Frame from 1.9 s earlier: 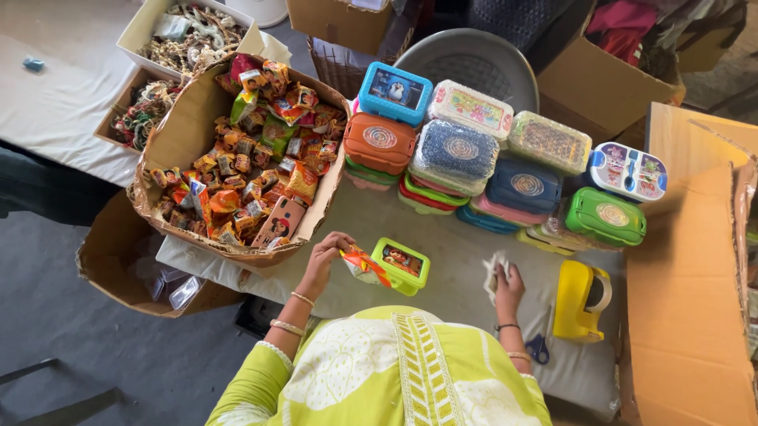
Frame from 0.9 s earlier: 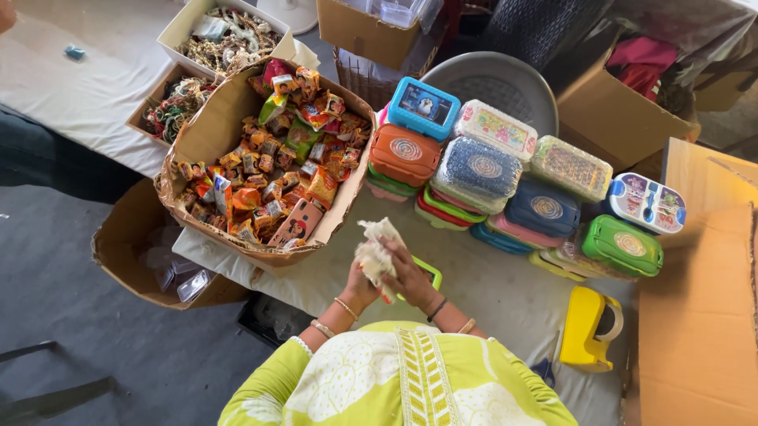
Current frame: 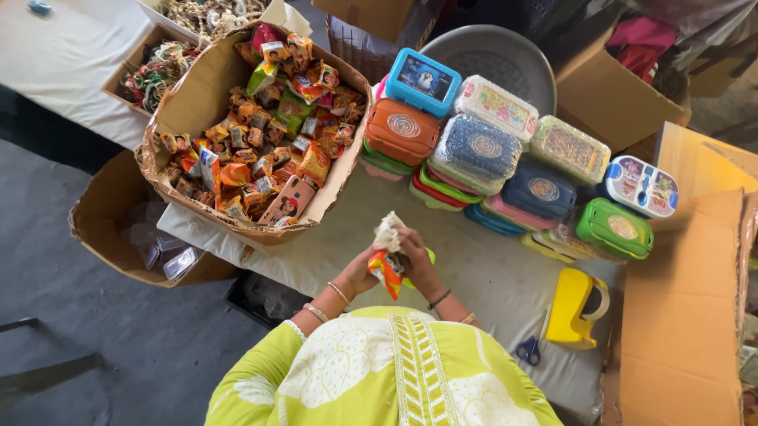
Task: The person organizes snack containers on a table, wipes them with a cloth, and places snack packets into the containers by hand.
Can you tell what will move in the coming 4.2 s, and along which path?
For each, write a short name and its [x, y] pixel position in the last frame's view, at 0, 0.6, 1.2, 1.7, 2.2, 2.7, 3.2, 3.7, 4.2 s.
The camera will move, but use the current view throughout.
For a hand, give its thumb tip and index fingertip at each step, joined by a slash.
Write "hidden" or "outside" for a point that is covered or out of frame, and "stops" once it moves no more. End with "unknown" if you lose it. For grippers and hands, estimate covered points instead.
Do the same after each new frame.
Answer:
lime green lunch box with cartoon lid: [424, 260] [424, 260] [424, 260] [424, 260] [421, 234] [416, 230] [415, 226] [411, 228] [409, 234]
orange snack packet: [386, 271] [360, 242] [382, 283] [383, 279] [379, 273] [377, 274] [405, 245] stops
white wiping cloth: [388, 232] [386, 276] [487, 260] stops
left hand: [379, 243]/[396, 243] [352, 228]/[365, 212] [387, 264]/[399, 274] [372, 282]/[375, 269] [372, 272]/[375, 253] [370, 269]/[373, 250] [395, 246]/[390, 227] [385, 246]/[395, 224] [383, 247]/[393, 227]
right hand: [396, 253]/[388, 237] [396, 288]/[393, 273] [396, 284]/[402, 252] [397, 283]/[405, 263] [419, 273]/[420, 265] [422, 255]/[435, 213] [429, 253]/[432, 218] [414, 254]/[425, 231] [414, 259]/[423, 238]

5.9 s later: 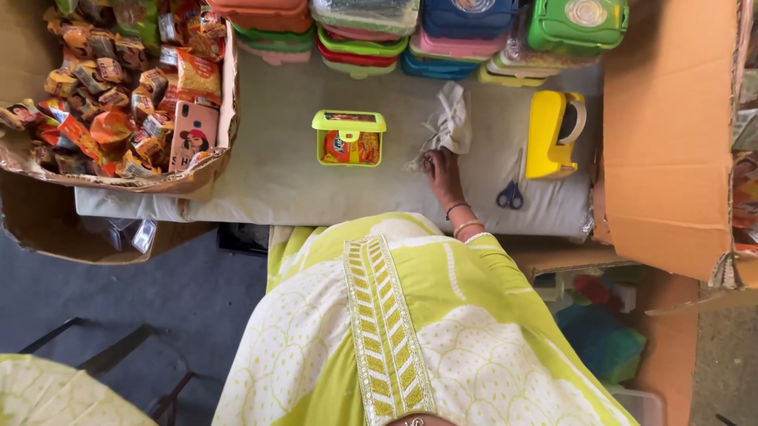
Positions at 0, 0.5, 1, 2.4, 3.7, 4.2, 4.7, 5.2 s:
orange snack packet: [351, 148] [351, 148] [351, 148] [351, 148] hidden [347, 164] stops
small brown-orange snack packet: hidden hidden hidden [72, 100] [316, 165] [329, 147] hidden hidden
right hand: [426, 163]/[427, 154] [425, 161]/[426, 152] [427, 161]/[429, 153] [356, 171]/[355, 163] [340, 165]/[338, 147] [341, 150]/[342, 138] [351, 165]/[347, 145] [366, 172]/[366, 159]

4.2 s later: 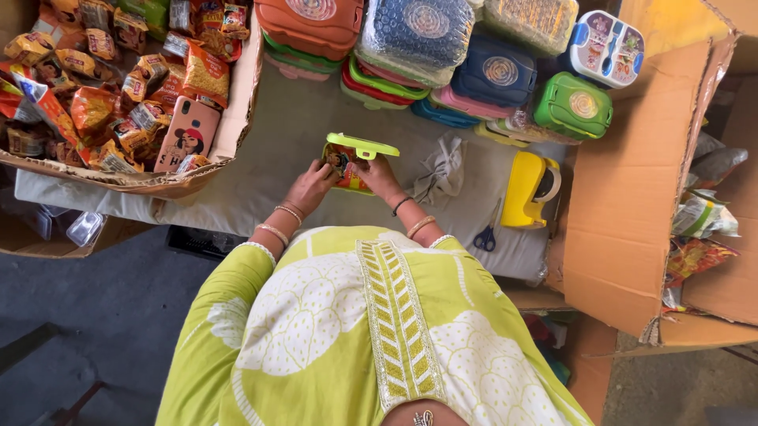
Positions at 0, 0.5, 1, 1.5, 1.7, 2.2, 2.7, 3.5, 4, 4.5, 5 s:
lime green lunch box with cartoon lid: [359, 159] [356, 158] [355, 159] [355, 161] [356, 159] [355, 161] [355, 162] [355, 160] [354, 159] [349, 154] [343, 158]
left hand: [325, 185]/[337, 176] [330, 184]/[336, 165] [325, 188]/[331, 173] [318, 191]/[328, 171] [318, 176]/[314, 155] [321, 186]/[340, 164] [319, 179]/[330, 171] [318, 185]/[331, 169] [322, 185]/[332, 168] [320, 181]/[328, 165] [328, 164]/[311, 150]
right hand: [349, 163]/[352, 152] [357, 180]/[358, 160] [370, 190]/[373, 177] [370, 200]/[372, 184] [382, 186]/[388, 173] [375, 192]/[377, 176] [376, 187]/[376, 181] [349, 192]/[356, 170] [349, 190]/[356, 170] [345, 183]/[352, 162] [417, 181]/[435, 165]

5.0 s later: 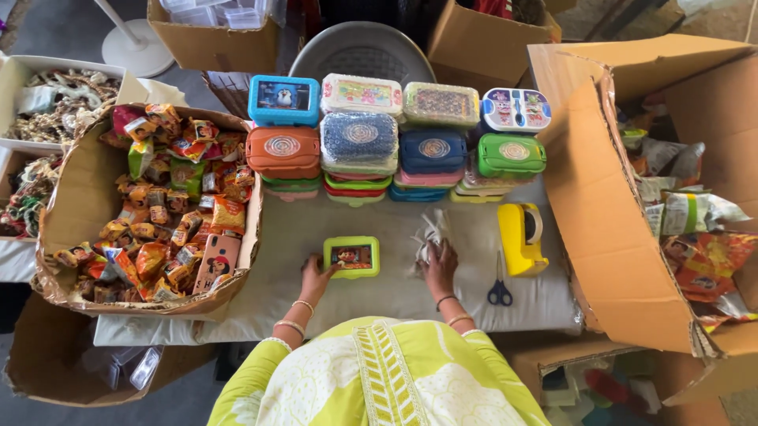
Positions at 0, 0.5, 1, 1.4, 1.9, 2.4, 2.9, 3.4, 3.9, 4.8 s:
lime green lunch box with cartoon lid: [352, 257] [385, 265] [375, 267] [358, 245] [354, 252] [359, 246] [353, 248] [345, 247] stops
white wiping cloth: [431, 234] [368, 247] [404, 240] [457, 250] [454, 250] [454, 253] stops
left hand: [339, 264]/[323, 257] [355, 275]/[345, 267] [357, 274]/[348, 270] [341, 257]/[332, 258] [340, 271]/[331, 261] [343, 257]/[328, 250] [334, 267]/[325, 258] [332, 266]/[322, 258] [332, 261]/[320, 262] [329, 267]/[325, 267]
right hand: [416, 258]/[426, 240] [361, 274]/[356, 261] [412, 265]/[407, 249] [460, 270]/[462, 255] [444, 277]/[452, 259] [448, 280]/[453, 261] stops

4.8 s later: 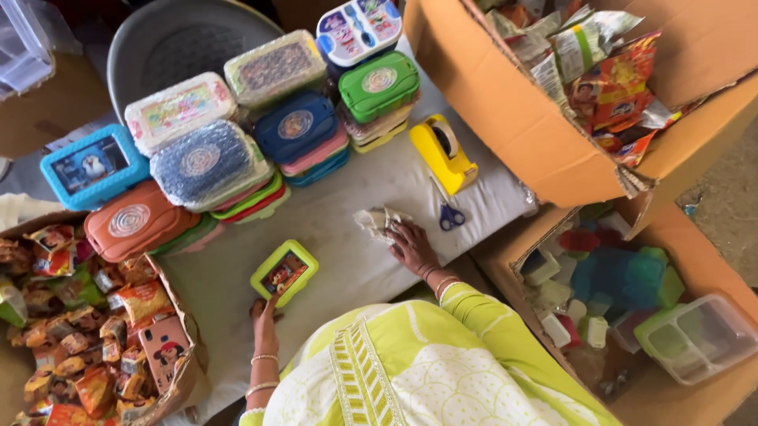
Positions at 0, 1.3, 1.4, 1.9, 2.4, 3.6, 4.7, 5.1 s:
lime green lunch box with cartoon lid: [284, 272] [348, 232] [348, 232] [345, 224] [338, 233] [335, 141] [322, 148] [322, 148]
white wiping cloth: [380, 222] [400, 219] stops
dark blue lunch box with round sticker: [294, 127] [294, 127] [294, 127] [294, 127] [308, 118] [440, 151] [313, 114] [304, 124]
left hand: [277, 296]/[275, 297] [330, 257]/[326, 260] [329, 257]/[326, 261] [329, 251]/[326, 255] [325, 257]/[324, 263] [315, 170]/[309, 180] [288, 169]/[301, 165] [297, 169]/[303, 165]
right hand: [389, 247]/[386, 228] [406, 200]/[402, 197] [403, 200]/[398, 198] [363, 160]/[356, 147] [328, 129]/[336, 112] [473, 152]/[476, 147] [351, 124]/[351, 110] [358, 139]/[357, 115]

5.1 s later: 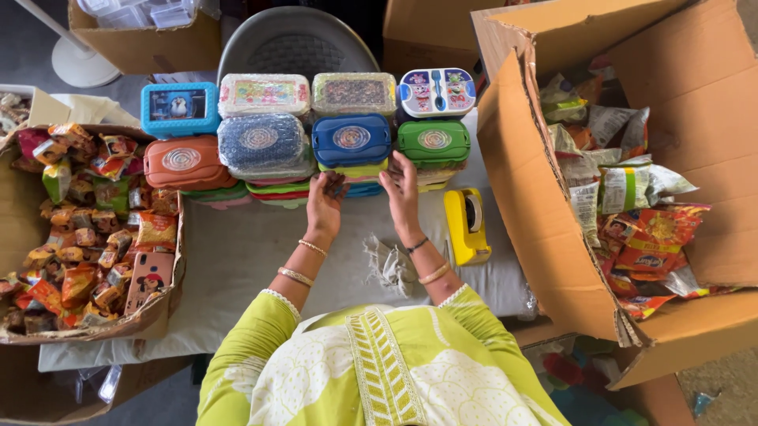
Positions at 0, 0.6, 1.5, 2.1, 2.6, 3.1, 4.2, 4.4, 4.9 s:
white wiping cloth: [390, 264] [373, 282] [420, 228] stops
left hand: [319, 177]/[327, 175] [298, 299]/[294, 293] [268, 309]/[263, 279] [258, 309]/[254, 279] [256, 303]/[249, 272] [268, 317]/[263, 283] [268, 323]/[260, 287] stops
right hand: [383, 175]/[394, 154] [390, 288]/[382, 280] [372, 317]/[375, 297] [373, 322]/[377, 303] [494, 379]/[502, 376] [493, 360]/[517, 343] [444, 368]/[451, 370] [451, 355]/[454, 355] [445, 352]/[449, 349]

